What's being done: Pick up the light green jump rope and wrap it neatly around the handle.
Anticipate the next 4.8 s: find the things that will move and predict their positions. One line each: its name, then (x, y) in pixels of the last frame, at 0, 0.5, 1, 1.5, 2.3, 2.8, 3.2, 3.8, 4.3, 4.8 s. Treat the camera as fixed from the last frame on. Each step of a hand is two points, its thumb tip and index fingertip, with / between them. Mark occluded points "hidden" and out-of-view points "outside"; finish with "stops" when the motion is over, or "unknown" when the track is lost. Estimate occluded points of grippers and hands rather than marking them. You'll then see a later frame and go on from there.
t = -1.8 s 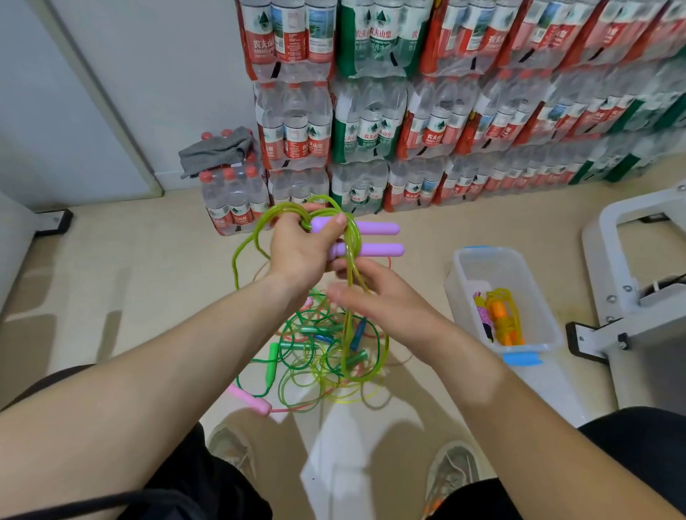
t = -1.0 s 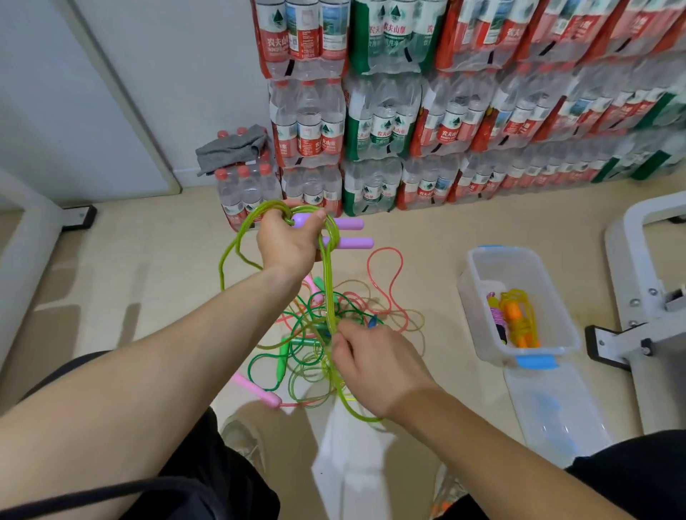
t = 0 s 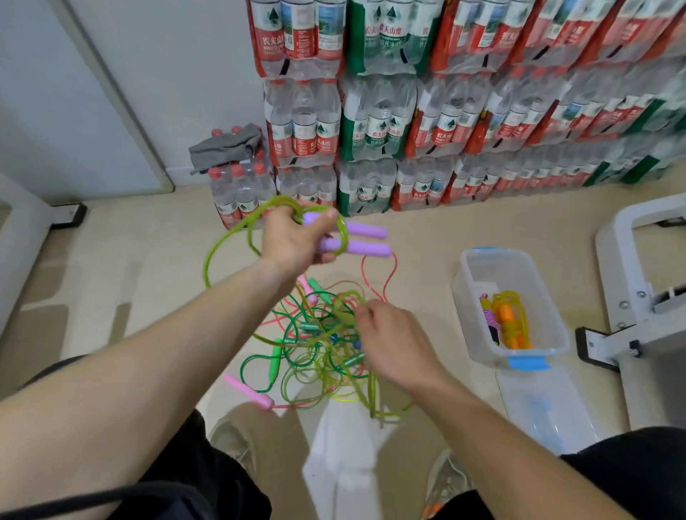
light green jump rope with purple handles: (342, 238) (347, 296) (339, 316) (354, 306) (367, 299) (364, 304) (350, 298) (335, 288) (366, 287) (343, 252)
left hand: (333, 212)/(322, 224) (362, 276)/(352, 269) (349, 304)/(355, 281) (365, 285)/(354, 255) (377, 277)/(363, 259) (390, 260)/(371, 276) (355, 246)/(352, 260) (330, 240)/(331, 256) (361, 228)/(358, 247) (307, 205)/(311, 226)
right hand: (358, 303)/(359, 324) (416, 284)/(401, 259) (369, 266)/(374, 296) (377, 268)/(362, 297) (396, 267)/(388, 292) (383, 269)/(382, 295) (378, 267)/(388, 297) (366, 283)/(371, 316) (408, 246)/(403, 275) (333, 299)/(334, 321)

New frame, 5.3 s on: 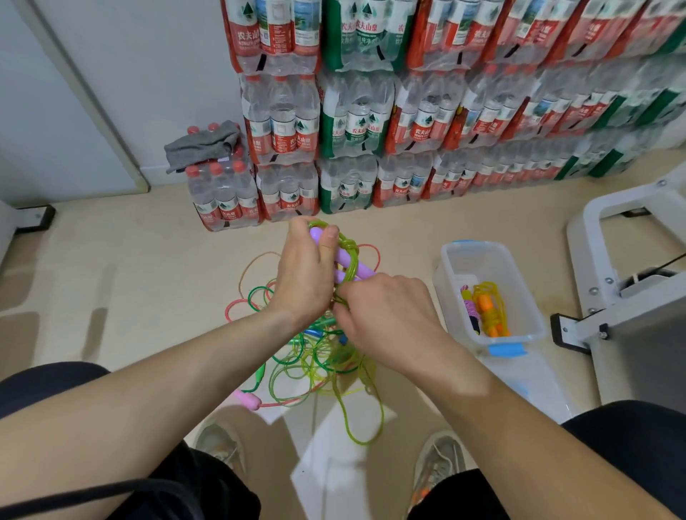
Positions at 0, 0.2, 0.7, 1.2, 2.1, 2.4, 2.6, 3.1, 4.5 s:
light green jump rope with purple handles: (348, 262) (321, 239) (335, 262) (344, 296) (359, 290) (353, 279) (331, 241) (330, 274) (348, 273)
left hand: (331, 224)/(328, 234) (278, 203)/(290, 227) (322, 234)/(319, 235) (348, 243)/(339, 245) (344, 239)/(348, 258) (341, 225)/(340, 250) (299, 210)/(312, 231) (321, 219)/(323, 229) (333, 225)/(332, 246)
right hand: (339, 293)/(340, 296) (335, 303)/(337, 298) (327, 288)/(325, 287) (339, 284)/(356, 273) (378, 249)/(382, 267) (389, 258)/(385, 259) (359, 282)/(349, 308) (332, 278)/(352, 296) (365, 251)/(368, 273)

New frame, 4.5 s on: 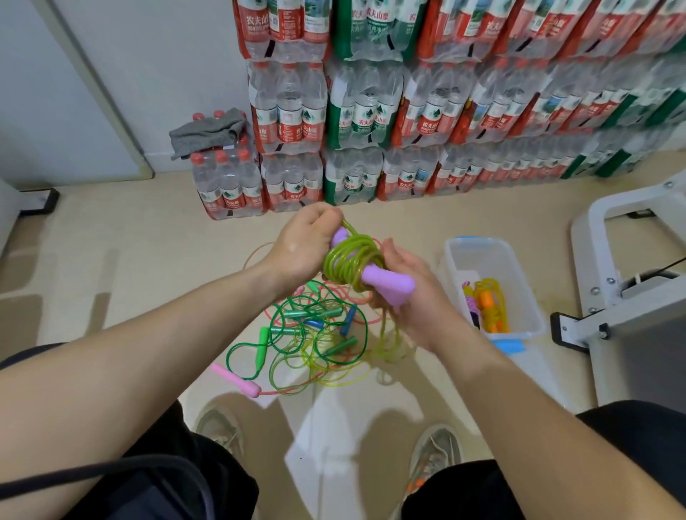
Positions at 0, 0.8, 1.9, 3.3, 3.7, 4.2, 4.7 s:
light green jump rope with purple handles: (353, 263) (327, 264) (319, 248) (343, 269) (332, 249) (323, 249) (327, 252)
left hand: (339, 215)/(338, 235) (308, 209)/(303, 216) (276, 212)/(284, 224) (326, 237)/(332, 256) (299, 223)/(307, 242) (300, 205)/(302, 223) (292, 225)/(301, 243)
right hand: (371, 241)/(373, 263) (317, 301)/(333, 309) (323, 300)/(319, 317) (364, 258)/(370, 276) (361, 276)/(353, 275) (367, 257)/(357, 294) (373, 247)/(384, 282)

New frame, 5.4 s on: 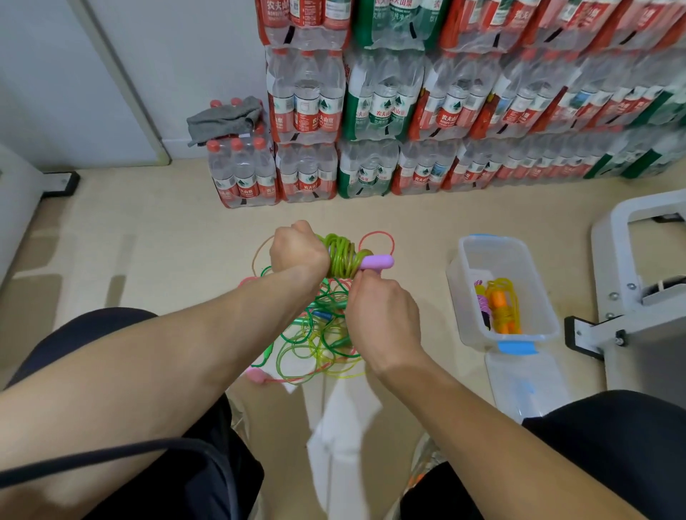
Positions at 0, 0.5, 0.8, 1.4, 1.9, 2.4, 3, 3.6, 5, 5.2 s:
light green jump rope with purple handles: (342, 257) (357, 265) (350, 258) (361, 251) (362, 248) (367, 255) (369, 258) (377, 276) (377, 285) (379, 289)
left hand: (293, 228)/(301, 240) (330, 221)/(321, 236) (321, 224)/(313, 239) (335, 216)/(318, 228) (341, 214)/(329, 225) (347, 226)/(337, 243) (370, 227)/(353, 238) (352, 245)/(362, 257) (365, 264)/(379, 259) (391, 270)/(385, 262)
right hand: (374, 287)/(370, 276) (368, 319)/(373, 310) (369, 312)/(369, 301) (375, 283)/(370, 276) (360, 302)/(361, 282) (367, 265)/(391, 289) (380, 255)/(377, 255) (389, 241)/(369, 275) (389, 269)/(400, 294) (393, 266)/(400, 294)

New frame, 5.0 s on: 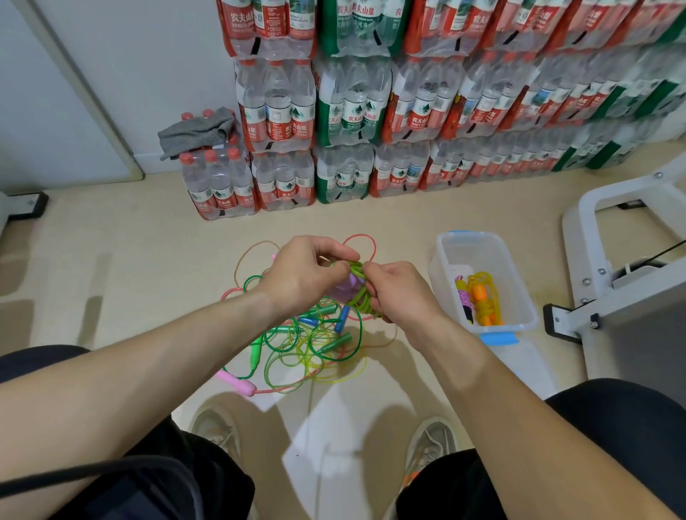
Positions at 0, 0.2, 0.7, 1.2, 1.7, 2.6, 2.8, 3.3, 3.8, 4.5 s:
light green jump rope with purple handles: (355, 287) (358, 292) (348, 283) (344, 284) (338, 281) (345, 289) (348, 297) (350, 302) (356, 300) (362, 292)
left hand: (342, 268)/(355, 262) (368, 272)/(361, 265) (353, 257)/(351, 265) (342, 255)/(341, 264) (337, 258)/(331, 249) (338, 259)/(341, 262) (345, 266)/(348, 269) (342, 270)/(346, 274) (348, 264)/(357, 265) (347, 262)/(359, 250)
right hand: (367, 271)/(378, 295) (370, 268)/(378, 295) (361, 260)/(354, 291) (351, 273)/(353, 272) (348, 273)/(341, 259) (352, 272)/(350, 269) (353, 275)/(353, 276) (351, 279)/(352, 281) (356, 269)/(358, 274) (370, 265)/(369, 265)

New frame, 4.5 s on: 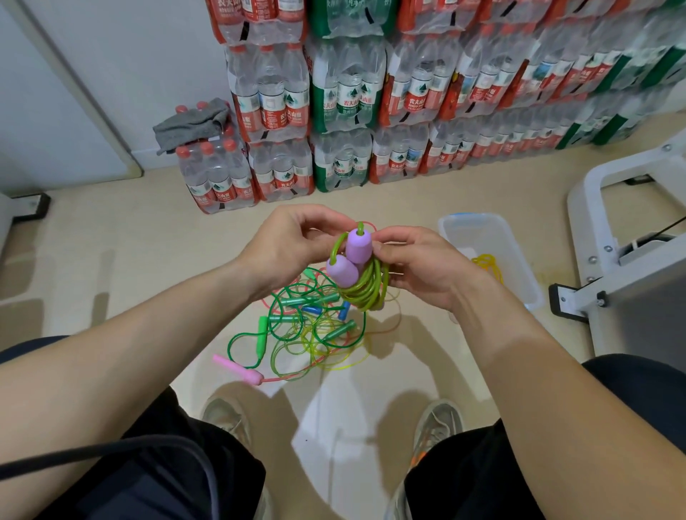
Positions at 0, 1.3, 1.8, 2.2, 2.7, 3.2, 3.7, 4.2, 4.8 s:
light green jump rope with purple handles: (360, 274) (352, 285) (358, 288) (356, 286) (357, 302) (366, 303) (366, 317) (366, 299) (366, 288)
left hand: (344, 245)/(355, 232) (351, 243)/(353, 237) (355, 247)/(364, 241) (357, 243)/(362, 213) (356, 267)/(364, 232) (362, 266)/(374, 226) (372, 279)/(380, 244) (364, 251)/(374, 234) (354, 246)/(364, 238)
right hand: (368, 248)/(366, 247) (367, 255)/(360, 260) (369, 261)/(373, 264) (363, 257)/(351, 245) (366, 274)/(357, 259) (370, 272)/(369, 260) (373, 283)/(367, 270) (379, 262)/(360, 255) (366, 258)/(372, 259)

